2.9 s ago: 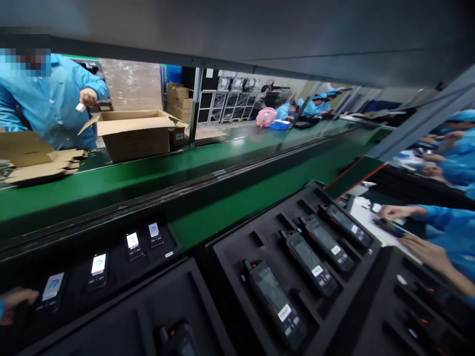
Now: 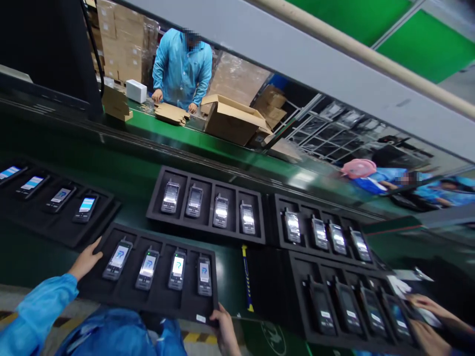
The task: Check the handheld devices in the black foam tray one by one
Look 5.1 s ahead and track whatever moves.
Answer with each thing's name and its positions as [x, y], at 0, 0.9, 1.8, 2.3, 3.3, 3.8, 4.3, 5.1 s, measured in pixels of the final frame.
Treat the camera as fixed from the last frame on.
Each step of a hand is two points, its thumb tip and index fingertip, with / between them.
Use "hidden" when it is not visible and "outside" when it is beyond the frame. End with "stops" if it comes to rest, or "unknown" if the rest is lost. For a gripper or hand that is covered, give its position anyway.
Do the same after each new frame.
black handheld device: [118, 259] [113, 263] [117, 266] [114, 275] [111, 263] stops
black handheld device: [148, 267] [146, 263] [146, 263] [146, 263] [150, 262] [153, 266] [143, 282] [141, 289]
left hand: [102, 252]/[104, 243] [117, 262]/[117, 257] [117, 272]/[119, 251] [113, 284]/[113, 244] [148, 266]/[147, 250] [158, 260]/[154, 241] unknown
right hand: [216, 310]/[217, 303] [131, 280]/[132, 263] [102, 305]/[121, 255] [102, 305]/[118, 259] [160, 291]/[157, 285] [151, 289]/[158, 261] [142, 291]/[149, 258] [132, 327]/[146, 267]

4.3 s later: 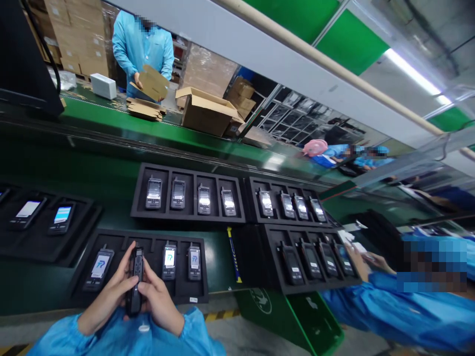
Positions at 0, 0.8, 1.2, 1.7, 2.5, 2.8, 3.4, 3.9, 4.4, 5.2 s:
black handheld device: [136, 279] [134, 285] [145, 272] [135, 267] hidden hidden hidden hidden hidden hidden
black handheld device: [169, 261] [169, 261] [169, 261] [162, 259] [137, 277] [134, 275] [134, 277] [135, 278] [139, 276] [137, 275]
right hand: [135, 286]/[139, 255] [128, 320]/[137, 263] [143, 288]/[151, 260] [162, 271]/[168, 256] [135, 304]/[141, 262] [136, 294]/[136, 269] [143, 289]/[136, 261] [144, 284]/[135, 263] [148, 279]/[141, 260] [135, 310]/[141, 260]

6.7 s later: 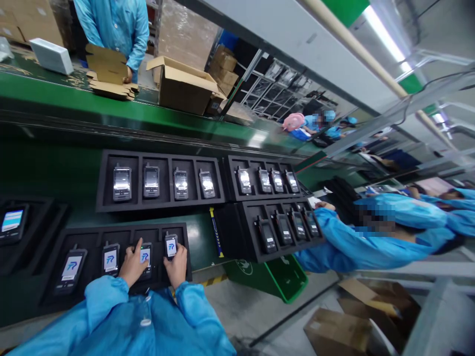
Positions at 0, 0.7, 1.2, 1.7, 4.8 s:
black handheld device: [70, 271] [70, 271] [70, 271] [70, 271] [76, 257]
black handheld device: [110, 262] hidden hidden hidden [102, 256]
black handheld device: [145, 258] [139, 257] [139, 257] [139, 257] [133, 254]
black handheld device: [171, 247] [107, 269] [93, 285] [89, 288] [164, 249]
left hand: [146, 259]/[142, 241] [115, 249]/[115, 237] [102, 261]/[101, 243] [100, 285]/[99, 243] [38, 291]/[39, 296]
right hand: [171, 258]/[175, 242] [99, 300]/[110, 272] [105, 283]/[113, 257] [90, 318]/[106, 259] [187, 260]/[182, 253]

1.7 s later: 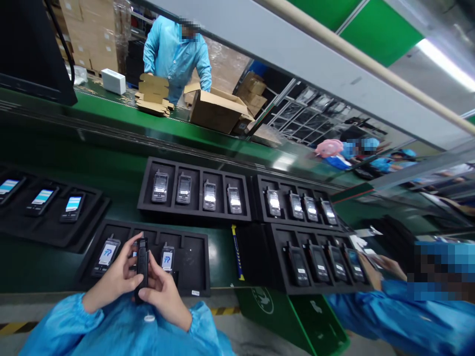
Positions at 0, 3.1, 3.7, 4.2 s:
black handheld device: [106, 256] [110, 246] [115, 242] [125, 263]
black handheld device: [142, 269] [192, 255] [195, 259] [195, 259]
left hand: [143, 272]/[139, 236] [80, 269]/[78, 274] [123, 242]/[111, 233] [128, 245]/[125, 238]
right hand: [136, 298]/[145, 251] [208, 273]/[203, 265] [159, 260]/[154, 249] [124, 274]/[134, 251]

